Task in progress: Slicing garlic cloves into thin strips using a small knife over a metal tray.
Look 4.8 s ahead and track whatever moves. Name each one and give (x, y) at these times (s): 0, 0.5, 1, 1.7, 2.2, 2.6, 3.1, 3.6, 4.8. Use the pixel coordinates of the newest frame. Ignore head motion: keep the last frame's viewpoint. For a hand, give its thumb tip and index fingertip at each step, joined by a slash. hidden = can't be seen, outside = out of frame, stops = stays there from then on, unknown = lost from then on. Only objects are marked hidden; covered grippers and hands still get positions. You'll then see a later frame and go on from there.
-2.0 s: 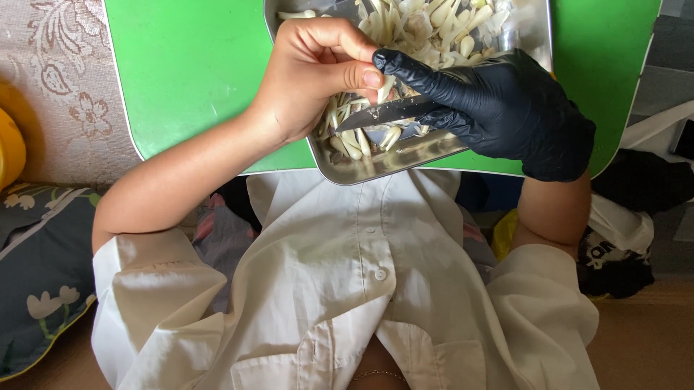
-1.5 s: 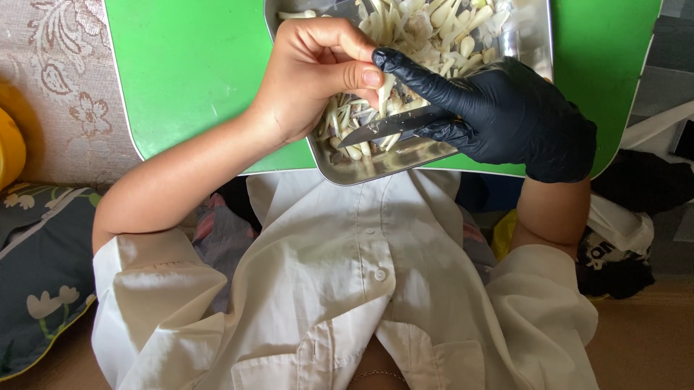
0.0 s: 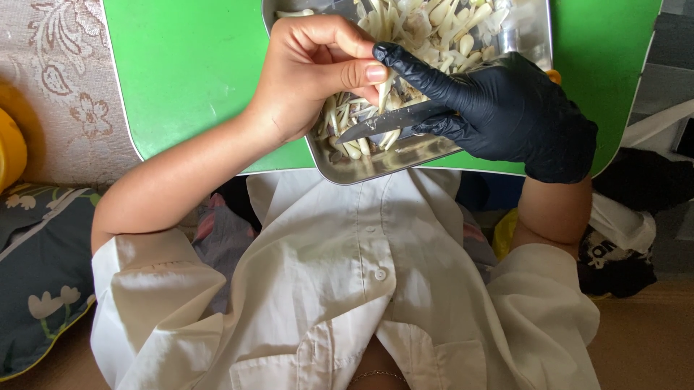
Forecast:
small knife with orange handle: (408, 117) (409, 123) (407, 116) (407, 122) (407, 117) (405, 108) (404, 107) (404, 112) (406, 92)
slender garlic clove: (385, 87) (387, 90) (385, 90) (386, 92) (386, 90) (387, 87) (386, 85) (386, 85) (390, 68)
left hand: (377, 71)/(369, 65) (381, 75)/(370, 69) (380, 76)/(370, 67) (380, 77)/(370, 69) (380, 76)/(369, 72) (380, 77)/(370, 71) (379, 73)/(368, 69) (379, 74)/(368, 70) (375, 67)/(382, 46)
right hand: (427, 117)/(398, 56) (440, 120)/(398, 57) (427, 120)/(396, 59) (434, 124)/(398, 60) (426, 120)/(395, 60) (437, 113)/(396, 63) (436, 112)/(394, 61) (430, 116)/(395, 60) (428, 100)/(404, 49)

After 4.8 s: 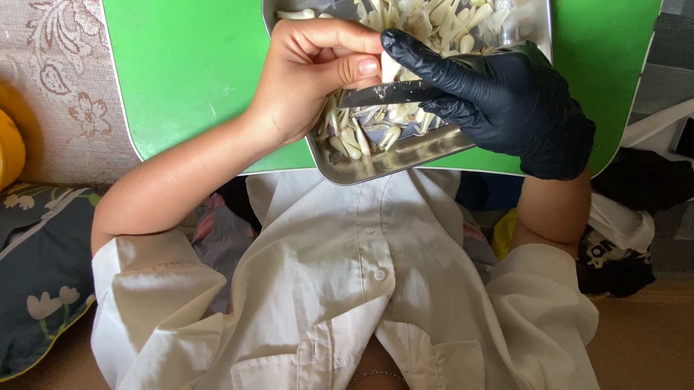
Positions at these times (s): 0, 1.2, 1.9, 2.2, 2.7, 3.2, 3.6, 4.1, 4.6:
small knife with orange handle: (406, 92) (408, 94) (409, 98) (415, 88) (412, 89) (412, 92) (414, 96) (411, 109) (405, 125)
slender garlic clove: (390, 68) (396, 70) (394, 75) (393, 76) (394, 78) (395, 79) (396, 81) (391, 87) (386, 86)
left hand: (375, 67)/(382, 46) (379, 89)/(387, 57) (381, 90)/(386, 63) (382, 91)/(387, 70) (381, 89)/(387, 72) (384, 93)/(386, 76) (382, 95)/(389, 74) (385, 103)/(378, 70) (382, 84)/(369, 67)
right hand: (428, 100)/(404, 49) (430, 99)/(410, 41) (431, 109)/(405, 56) (446, 110)/(408, 66) (435, 105)/(409, 71) (442, 104)/(411, 75) (435, 106)/(412, 68) (438, 115)/(404, 67) (432, 132)/(400, 59)

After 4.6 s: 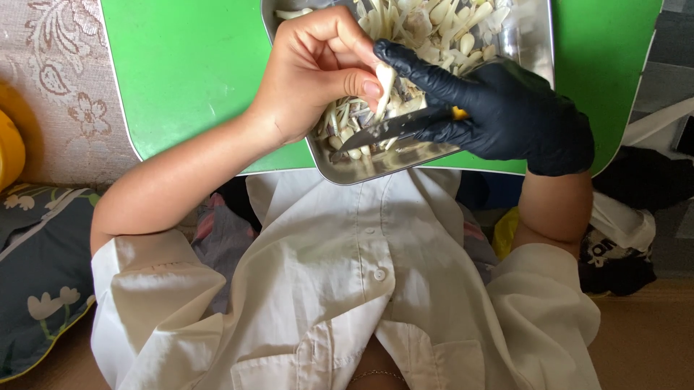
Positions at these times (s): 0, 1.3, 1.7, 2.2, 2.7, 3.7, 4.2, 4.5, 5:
small knife with orange handle: (404, 125) (398, 115) (398, 114) (398, 117) (400, 104) (394, 118) (391, 117) (398, 100) (409, 76)
slender garlic clove: (385, 86) (381, 77) (381, 77) (381, 80) (382, 80) (370, 64) (370, 67) (372, 67) (372, 86)
left hand: (381, 84)/(367, 66) (378, 75)/(360, 57) (378, 78)/(359, 58) (378, 80)/(359, 60) (377, 82)/(362, 60) (374, 79)/(365, 47) (375, 79)/(366, 53) (373, 78)/(368, 54) (369, 69)/(364, 49)
right hand: (432, 131)/(399, 58) (417, 119)/(395, 43) (419, 115)/(396, 45) (423, 121)/(398, 49) (423, 115)/(395, 59) (431, 107)/(386, 99) (429, 101)/(389, 104) (425, 99)/(397, 79) (425, 95)/(410, 59)

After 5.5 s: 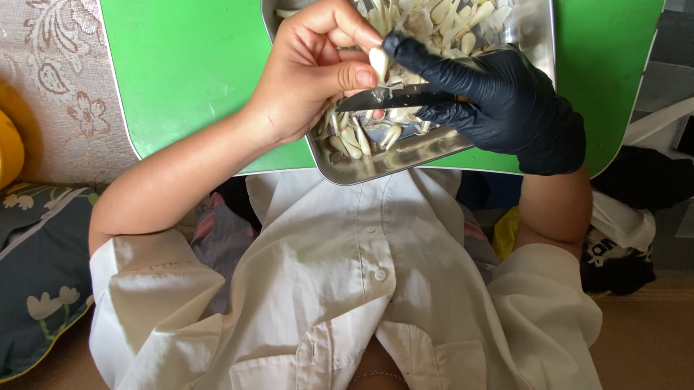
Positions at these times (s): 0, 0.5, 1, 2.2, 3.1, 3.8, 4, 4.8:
small knife with orange handle: (404, 97) (392, 88) (425, 47) (425, 70) (434, 43) (435, 38) (432, 41) (429, 43)
slender garlic clove: (380, 67) (377, 62) (381, 80) (376, 52) (377, 56) (374, 71) (368, 89) hidden
left hand: (376, 77)/(374, 49) (377, 77)/(377, 50) (382, 84)/(385, 59) (370, 57)/(399, 26) (371, 56)/(397, 1) (378, 89)/(404, 65) (376, 109)/(393, 91) (383, 105)/(397, 94)
right hand: (420, 102)/(400, 54) (422, 93)/(392, 68) (439, 64)/(423, 26) (449, 86)/(423, 21) (449, 75)/(430, 15) (441, 69)/(426, 12) (438, 76)/(421, 14) (434, 73)/(420, 18)

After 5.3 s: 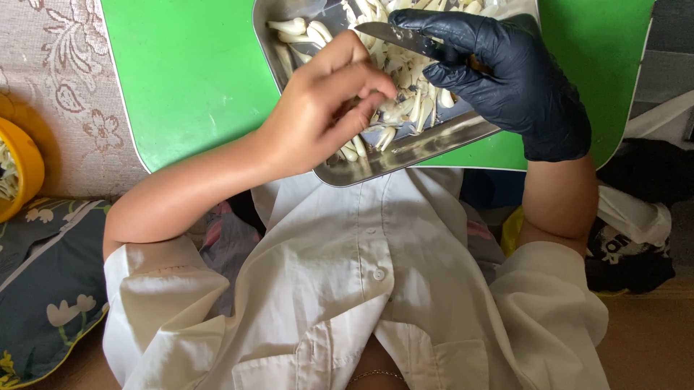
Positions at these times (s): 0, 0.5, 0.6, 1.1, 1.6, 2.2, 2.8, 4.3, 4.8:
small knife with orange handle: (420, 43) (426, 42) (426, 54) (397, 92) (401, 84) (404, 72) (399, 76) (416, 77) (400, 81)
plump garlic clove: hidden (367, 66) (364, 64) (370, 75) (372, 68) (373, 55) (371, 59) (382, 66) (377, 66)
left hand: (375, 104)/(390, 95) (369, 79)/(380, 8) (368, 80)/(373, 8) (368, 93)/(360, 62) (370, 93)/(368, 52) (362, 80)/(366, 40) (367, 92)/(361, 50) (366, 80)/(359, 70) (366, 89)/(368, 36)
right hand: (430, 77)/(411, 23) (444, 66)/outside (437, 76)/outside (418, 103)/(390, 65) (419, 90)/(395, 55) (436, 82)/(399, 39) (424, 76)/(394, 45) (425, 93)/(401, 45) (412, 80)/(393, 42)

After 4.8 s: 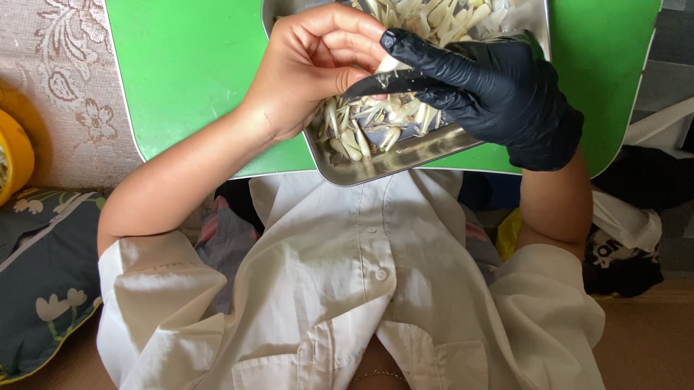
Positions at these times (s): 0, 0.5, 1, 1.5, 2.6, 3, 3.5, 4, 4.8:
small knife with orange handle: (408, 81) (409, 83) (420, 88) (407, 103) (406, 112) (407, 110) (404, 99) (404, 96) (408, 90)
plump garlic clove: (387, 65) (382, 68) (382, 68) (376, 69) (376, 76) stops
left hand: (374, 88)/(379, 34) (373, 78)/(383, 40) (373, 78)/(382, 41) (368, 70)/(372, 45) (368, 69)/(368, 55) stops
right hand: (419, 81)/(403, 42) (427, 78)/(403, 50) (424, 98)/(409, 48) (424, 106)/(401, 44) (418, 118)/(394, 49) (421, 113)/(396, 53) (420, 104)/(398, 61) (426, 106)/(398, 61) (428, 101)/(399, 56)

